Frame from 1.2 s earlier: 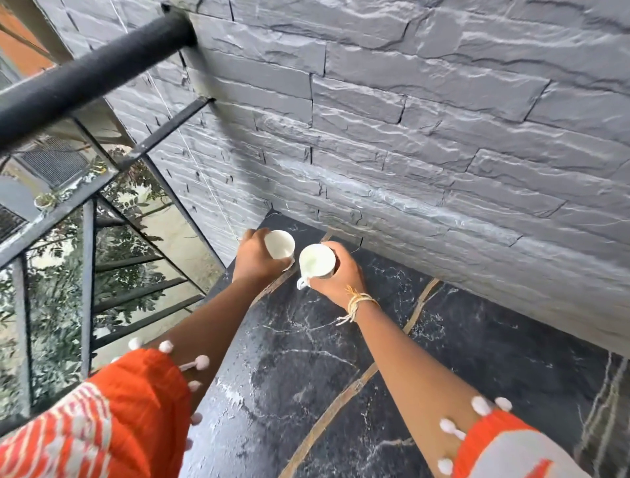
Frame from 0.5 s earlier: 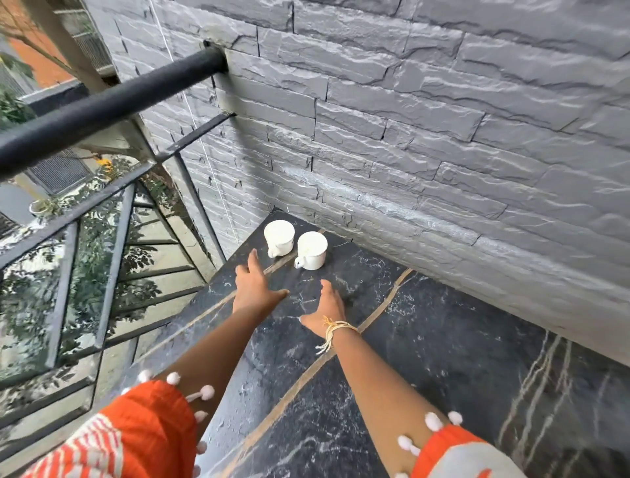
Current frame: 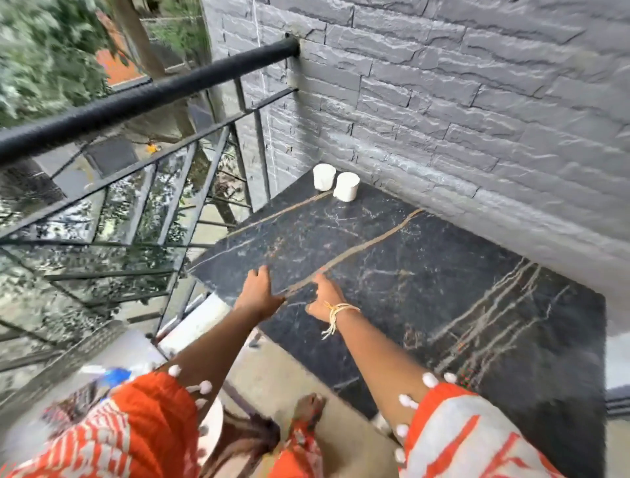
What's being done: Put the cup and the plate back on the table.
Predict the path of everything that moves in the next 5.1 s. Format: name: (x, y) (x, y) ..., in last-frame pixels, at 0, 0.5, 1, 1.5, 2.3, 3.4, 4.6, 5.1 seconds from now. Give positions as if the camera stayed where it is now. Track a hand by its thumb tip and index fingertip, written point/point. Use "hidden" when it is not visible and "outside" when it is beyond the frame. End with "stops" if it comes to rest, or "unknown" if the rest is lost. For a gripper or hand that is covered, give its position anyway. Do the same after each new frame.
large mug with red pattern: hidden hidden outside outside (169, 363) (298, 195) (302, 191) (302, 191)
small white cup: hidden outside outside outside (232, 350) (326, 212) (327, 207) (327, 207)
left hand: (287, 298)/(267, 267) (164, 423)/(161, 396) outside outside (179, 388)/(164, 329) (299, 203)/(294, 180) (299, 252)/(273, 219) (278, 368)/(264, 339)
right hand: (306, 309)/(315, 284) (221, 422)/(219, 411) outside outside (224, 383)/(229, 329) (323, 218)/(324, 198) (323, 268)/(332, 238) (301, 380)/(305, 342)

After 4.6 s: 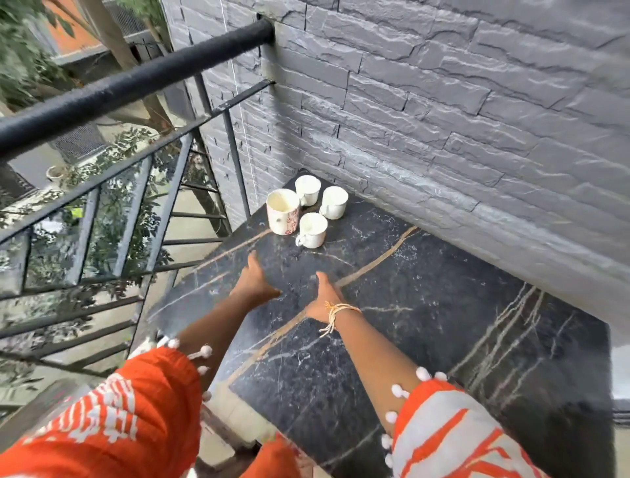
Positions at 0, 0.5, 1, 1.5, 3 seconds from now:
pale pink plate: outside outside outside outside (214, 324)
left hand: (281, 294)/(249, 252) (260, 451)/(243, 409) outside outside (177, 356)/(180, 344)
right hand: (310, 313)/(319, 272) (287, 466)/(291, 413) outside outside (238, 352)/(246, 342)

